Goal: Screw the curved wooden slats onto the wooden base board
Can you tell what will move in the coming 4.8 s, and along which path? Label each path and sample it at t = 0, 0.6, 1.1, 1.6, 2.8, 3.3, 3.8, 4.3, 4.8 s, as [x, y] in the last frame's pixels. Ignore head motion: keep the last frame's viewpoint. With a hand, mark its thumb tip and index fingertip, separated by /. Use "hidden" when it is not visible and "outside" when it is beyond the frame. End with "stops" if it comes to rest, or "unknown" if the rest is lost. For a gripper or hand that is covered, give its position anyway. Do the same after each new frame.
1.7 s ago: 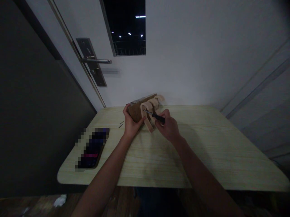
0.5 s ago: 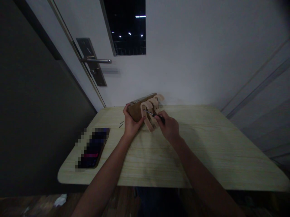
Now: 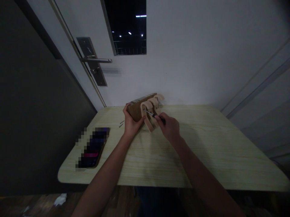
right hand: [155, 116]/[159, 121] [155, 117]/[158, 120] [155, 120]/[157, 118] [155, 118]/[159, 115] [156, 116]/[157, 117] [155, 118]/[158, 117] [155, 119]/[157, 115] [155, 117]/[156, 116] [154, 118]/[157, 119]

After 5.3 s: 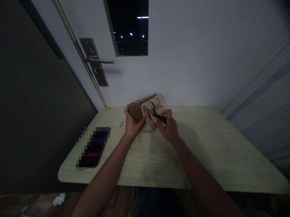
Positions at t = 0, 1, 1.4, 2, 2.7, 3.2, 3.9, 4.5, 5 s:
left hand: [148, 118]/[131, 104] [147, 117]/[131, 104] [147, 118]/[131, 104] [147, 118]/[131, 105] [147, 118]/[130, 105] [146, 117]/[131, 104] [144, 118]/[131, 105] [142, 117]/[131, 105] [142, 116]/[130, 105]

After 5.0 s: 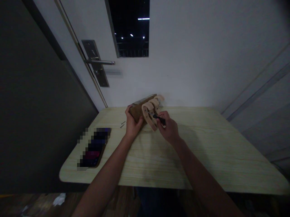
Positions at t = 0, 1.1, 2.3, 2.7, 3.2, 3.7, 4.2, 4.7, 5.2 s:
right hand: [157, 119]/[158, 117] [155, 119]/[157, 120] [159, 119]/[159, 113] [159, 117]/[158, 114] [159, 117]/[161, 116] [159, 119]/[162, 116] [160, 117]/[161, 111] [160, 116]/[161, 117] [159, 117]/[161, 117]

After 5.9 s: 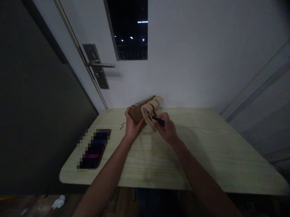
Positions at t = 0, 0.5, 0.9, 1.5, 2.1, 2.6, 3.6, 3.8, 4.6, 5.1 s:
wooden base board with curved slats: [145, 112] [145, 111] [144, 111] [146, 114] [147, 120] stops
black-handled screwdriver: [158, 121] [160, 119] [159, 119] [162, 117] [152, 105] [147, 105] stops
left hand: [146, 119]/[131, 107] [146, 120]/[131, 107] [146, 119]/[131, 107] [143, 118]/[134, 107] [142, 118]/[135, 111] [143, 119]/[136, 113] stops
right hand: [155, 121]/[159, 119] [157, 117]/[160, 119] [161, 121]/[162, 117] [163, 115]/[163, 117] [150, 106]/[151, 104] [145, 106]/[143, 101] [145, 101]/[142, 99] stops

